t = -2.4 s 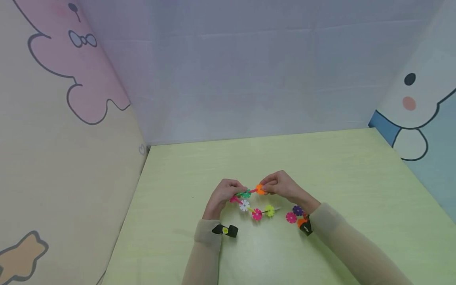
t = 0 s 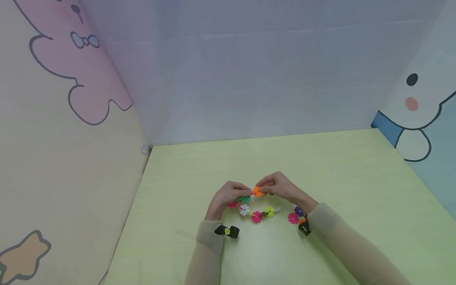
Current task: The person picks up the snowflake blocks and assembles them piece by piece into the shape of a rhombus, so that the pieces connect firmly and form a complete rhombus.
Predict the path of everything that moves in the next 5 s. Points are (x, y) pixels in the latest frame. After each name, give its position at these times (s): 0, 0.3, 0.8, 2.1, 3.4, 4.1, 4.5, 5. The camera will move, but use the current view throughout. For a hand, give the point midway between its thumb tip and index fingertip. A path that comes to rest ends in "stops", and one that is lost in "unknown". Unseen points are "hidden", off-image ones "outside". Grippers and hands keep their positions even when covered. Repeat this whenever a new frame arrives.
purple snowflake block: (299, 211) (299, 211) (299, 211) (299, 211) (301, 209) (301, 207) (302, 207) (301, 201)
right hand: (257, 189) (257, 188) (255, 189) (288, 196) (298, 210) (298, 209) (298, 208) (300, 200)

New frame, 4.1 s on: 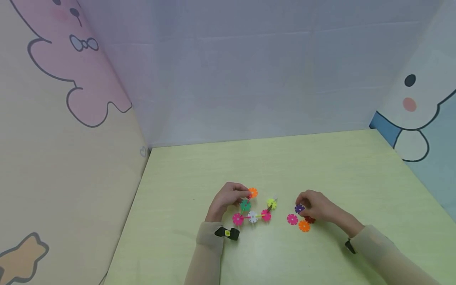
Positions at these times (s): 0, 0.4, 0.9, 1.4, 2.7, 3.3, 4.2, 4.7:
purple snowflake block: (299, 208) (300, 208) (300, 202) (293, 192) (265, 189) (261, 190) stops
right hand: (297, 210) (297, 209) (298, 201) (293, 192) (266, 190) (262, 191) stops

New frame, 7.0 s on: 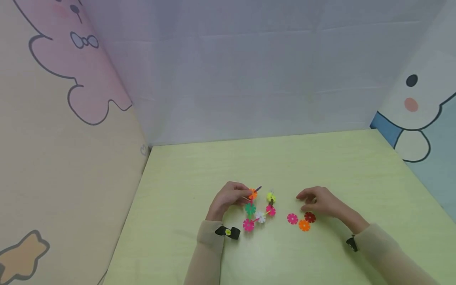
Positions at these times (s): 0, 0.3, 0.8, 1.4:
right hand: (297, 205) (305, 213) stops

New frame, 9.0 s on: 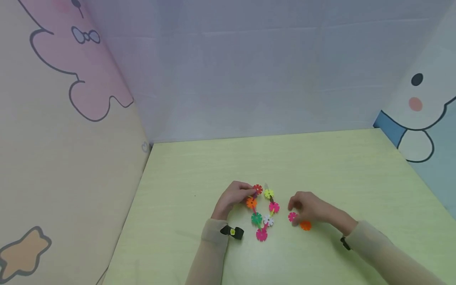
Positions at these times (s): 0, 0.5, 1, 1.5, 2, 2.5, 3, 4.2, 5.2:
pink snowflake block: (293, 216) (293, 212) (290, 200) (279, 185) (270, 182) (263, 183) (261, 184) stops
right hand: (289, 217) (291, 214) (288, 197) (278, 185) (269, 181) (262, 182) (261, 184) (262, 183) (290, 203)

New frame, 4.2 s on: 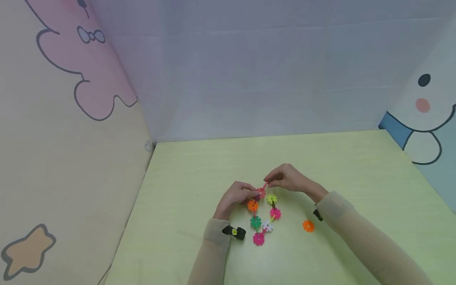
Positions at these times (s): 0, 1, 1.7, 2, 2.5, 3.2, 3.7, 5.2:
orange snowflake block: (309, 226) (309, 226) (308, 225) (309, 225) (309, 224) (293, 196) (274, 180) (266, 180)
right hand: (266, 184) (294, 204) (304, 221) (306, 224) (308, 224) (293, 194) (273, 179) (264, 178)

